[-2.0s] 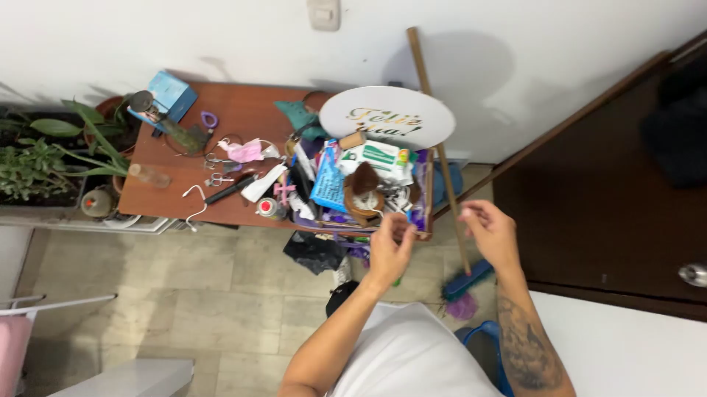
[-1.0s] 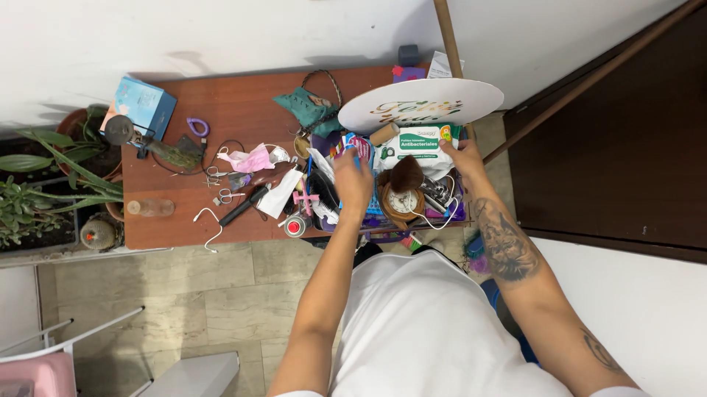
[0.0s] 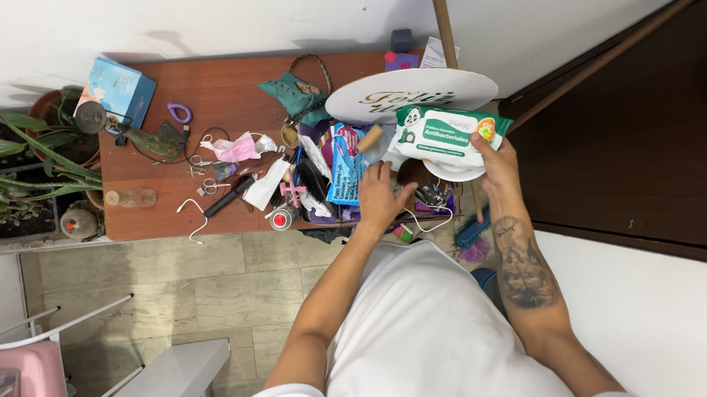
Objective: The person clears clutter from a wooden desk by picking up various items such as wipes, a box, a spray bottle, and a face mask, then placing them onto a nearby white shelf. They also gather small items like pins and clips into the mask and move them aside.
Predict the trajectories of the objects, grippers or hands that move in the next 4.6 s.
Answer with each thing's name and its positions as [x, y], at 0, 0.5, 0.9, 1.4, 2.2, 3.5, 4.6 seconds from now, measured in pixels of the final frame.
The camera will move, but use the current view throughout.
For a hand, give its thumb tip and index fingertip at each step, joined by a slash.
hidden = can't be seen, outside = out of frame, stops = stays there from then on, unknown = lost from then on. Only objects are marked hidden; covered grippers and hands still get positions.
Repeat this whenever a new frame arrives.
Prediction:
green and white wipes pack: [447, 136] [443, 147] [393, 149] [334, 170] [275, 161] outside outside
small white plate: [455, 169] [438, 184] [417, 190] [487, 177] hidden hidden hidden
large brown-bristled brush: [414, 174] [414, 174] [414, 174] [414, 174] [414, 174] [339, 253] outside
left hand: [417, 187]/[390, 164] [420, 154]/[398, 136] [357, 139]/[344, 138] [289, 139]/[309, 137] [242, 139]/[261, 143] outside/[209, 376] outside
right hand: [465, 135]/[481, 132] [462, 158]/[463, 153] [439, 173]/[441, 157] [503, 189]/[509, 181] [450, 186]/[456, 172] [341, 260]/[334, 235] outside

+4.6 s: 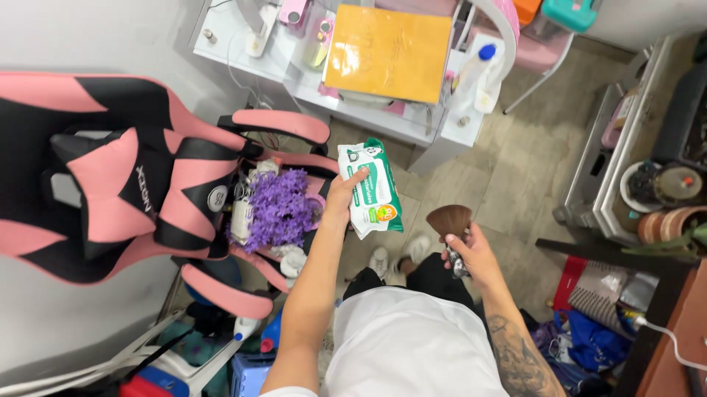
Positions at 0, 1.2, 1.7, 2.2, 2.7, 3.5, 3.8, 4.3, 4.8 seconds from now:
green and white wipes pack: [370, 187] [378, 43] [365, 72] stops
large brown-bristled brush: [452, 232] [400, 65] stops
left hand: [374, 168]/[367, 170] [391, 52]/[370, 41] [553, 254]/[556, 252] outside outside outside outside outside outside
right hand: [447, 237]/[454, 222] [404, 94]/[415, 78] [554, 272]/[566, 265] outside outside outside outside outside outside

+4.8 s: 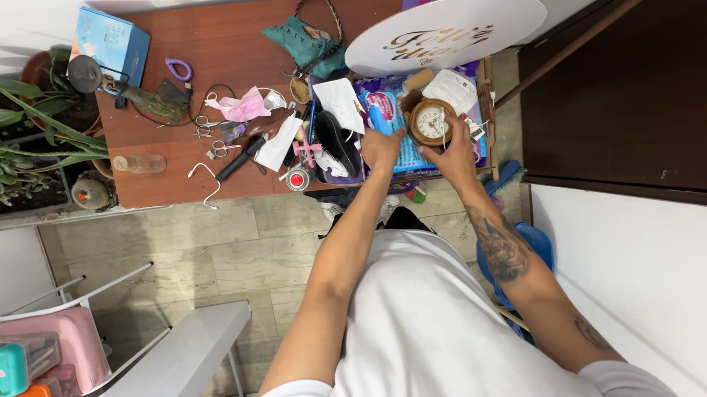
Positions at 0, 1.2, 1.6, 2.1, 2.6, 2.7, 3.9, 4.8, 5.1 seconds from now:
round wooden clock: [432, 122] [450, 128] [442, 129] stops
blue and pink pet pad package: [392, 127] [339, 134] [320, 265] outside outside outside outside hidden hidden
left hand: [403, 133]/[377, 134] [326, 177]/[264, 164] [297, 330]/[254, 336] outside outside outside outside [287, 351]/[291, 333] [275, 295]/[273, 287]
right hand: [419, 149]/[445, 116] [447, 135]/[459, 123] [366, 209]/[342, 192] outside/[292, 390] outside outside outside outside/[296, 381] [334, 353]/[336, 331]

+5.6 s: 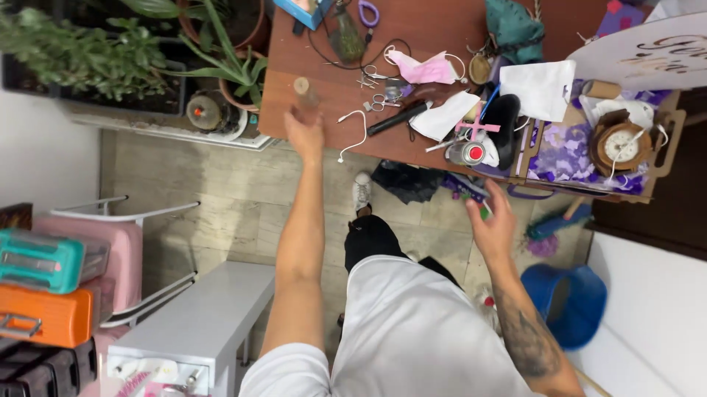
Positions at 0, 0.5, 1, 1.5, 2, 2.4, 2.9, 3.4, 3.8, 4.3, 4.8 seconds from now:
corked glass bottle: [306, 99] [303, 115] [369, 244] outside outside outside hidden hidden hidden outside hidden
spray can with red nozzle: [466, 153] [467, 157] [476, 230] [369, 368] outside outside [87, 384] outside outside outside hidden
left hand: [320, 114]/[291, 105] [325, 117]/[299, 111] [379, 231]/[369, 232] [300, 368]/[294, 366] outside outside outside outside outside outside [333, 232]/[324, 226]
right hand: [468, 200]/[487, 180] [454, 160]/[480, 146] [496, 186]/[458, 198] [353, 343]/[346, 340] [236, 394]/[243, 384] [201, 386]/[208, 372] [113, 360]/[90, 343] [116, 393]/outside [101, 393]/[67, 386] [198, 303]/[186, 283] [414, 213]/[414, 194]

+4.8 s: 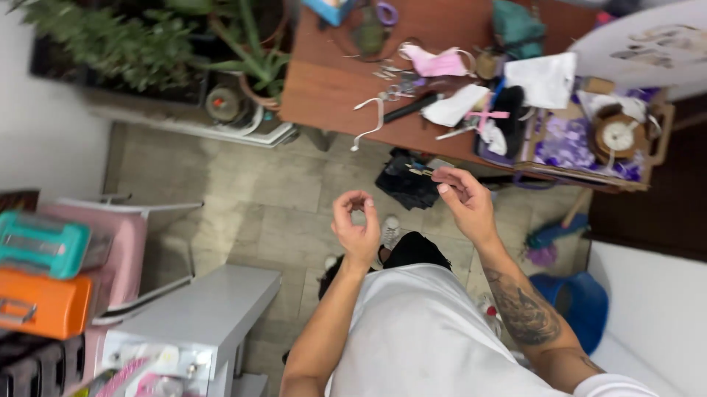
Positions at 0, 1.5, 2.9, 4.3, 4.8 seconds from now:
pink face mask: [435, 61] [461, 92] [475, 118] [493, 124] [490, 125]
folded white tissue: [454, 105] [454, 105] [454, 105] outside [480, 10]
left hand: [366, 200]/[358, 194] [439, 118]/[443, 116] [433, 94]/[435, 77] [446, 25]/[444, 21] [463, 24]/[453, 5]
right hand: [441, 186]/[441, 169] [500, 108]/[457, 87] [523, 123]/[477, 105] [539, 134]/[503, 115] [535, 134]/[495, 114]

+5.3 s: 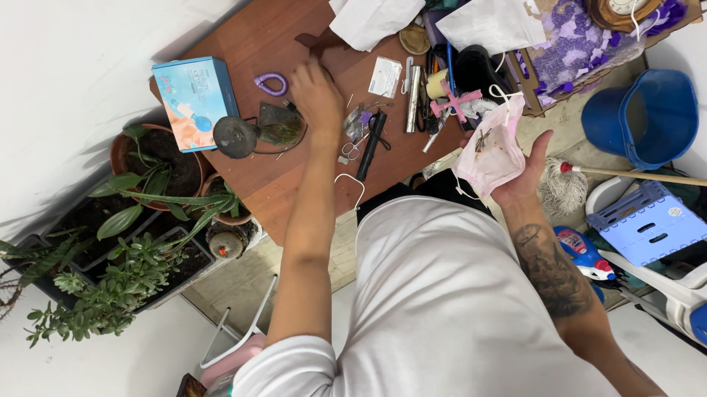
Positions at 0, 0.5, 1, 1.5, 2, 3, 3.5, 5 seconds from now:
pink face mask: [492, 150] [492, 152] [491, 152] [476, 140] [451, 124] [451, 104] [468, 107] [457, 110]
left hand: [323, 82]/[313, 59] [358, 108]/[354, 107] [347, 109]/[344, 102] [352, 106]/[349, 107] [350, 106]/[348, 109] [416, 103]/[407, 101] [373, 102]/[373, 99] [427, 80]/[425, 79]
right hand: [554, 135]/[481, 121] [556, 139]/[483, 125] [555, 140]/[481, 126] [536, 130]/[470, 115] [509, 98]/[446, 93] [504, 65]/[447, 72] [526, 71]/[458, 76] [507, 74]/[453, 77]

